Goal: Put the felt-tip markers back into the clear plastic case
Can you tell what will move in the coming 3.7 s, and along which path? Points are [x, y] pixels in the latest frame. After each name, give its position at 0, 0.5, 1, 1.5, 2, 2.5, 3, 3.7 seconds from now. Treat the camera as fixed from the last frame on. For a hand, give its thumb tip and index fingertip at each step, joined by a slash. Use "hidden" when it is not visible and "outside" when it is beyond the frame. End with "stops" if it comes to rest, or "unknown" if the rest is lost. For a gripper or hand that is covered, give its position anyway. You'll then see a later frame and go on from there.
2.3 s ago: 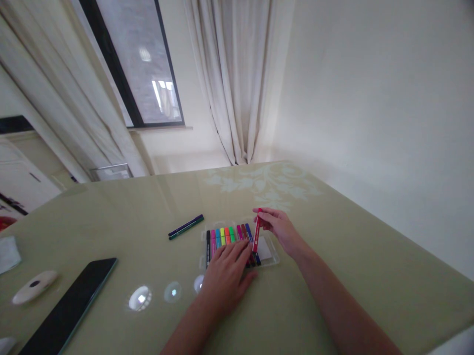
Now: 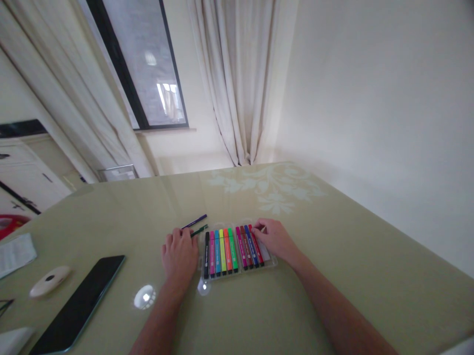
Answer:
dark green felt-tip marker: [193, 234] [237, 234] [254, 234] [256, 241] stops
dark purple felt-tip marker: [190, 225] [190, 225] [190, 225] [190, 225] [190, 225] [191, 225] [240, 231] [261, 242]
left hand: [192, 236]/[191, 233] [237, 240]/[238, 237] [258, 267]/[253, 245] [254, 268]/[258, 246] [256, 269]/[260, 250] [187, 232]/[185, 228] [234, 237]/[234, 236] [256, 268]/[264, 249]
right hand: [253, 229]/[253, 234] [241, 230]/[240, 232] [254, 217]/[251, 220] [249, 228]/[253, 227] [250, 232]/[252, 237] [252, 225]/[253, 233] [244, 220]/[241, 227] [255, 231]/[255, 232]

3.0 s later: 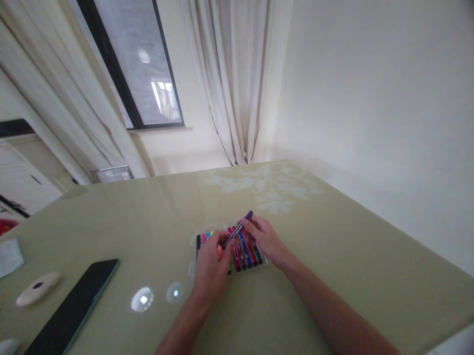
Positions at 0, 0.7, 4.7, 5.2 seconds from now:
dark purple felt-tip marker: [237, 231] [259, 241] stops
left hand: [231, 238]/[231, 237] [254, 268]/[261, 248] unknown
right hand: [242, 220]/[238, 226] [253, 231]/[252, 231] [274, 264]/[270, 267] [260, 228]/[257, 235]

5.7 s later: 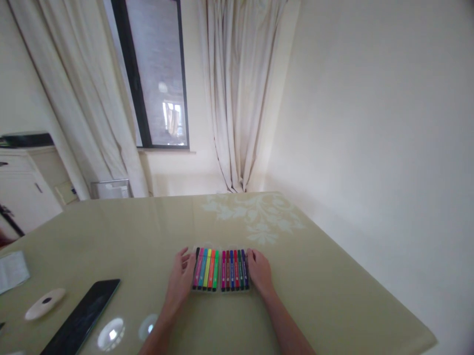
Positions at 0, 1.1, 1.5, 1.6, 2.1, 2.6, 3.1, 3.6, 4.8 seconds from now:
clear plastic marker case: [221, 269] [221, 264] [219, 262] [219, 262] [218, 263] [229, 268] [239, 272] [275, 236] [276, 237]
left hand: [196, 253]/[190, 248] [220, 272]/[222, 257] [218, 269]/[218, 255] [219, 270]/[219, 255] [221, 269]/[221, 255] [226, 288]/[227, 261] [229, 301]/[230, 261] [224, 290]/[225, 265] [223, 290]/[214, 305]
right hand: [250, 248]/[245, 259] [225, 274]/[213, 261] [223, 271]/[211, 258] [226, 270]/[216, 256] [241, 258]/[232, 243] [247, 262]/[241, 247] [230, 291]/[233, 269] [277, 248]/[273, 234] [273, 234]/[276, 231]

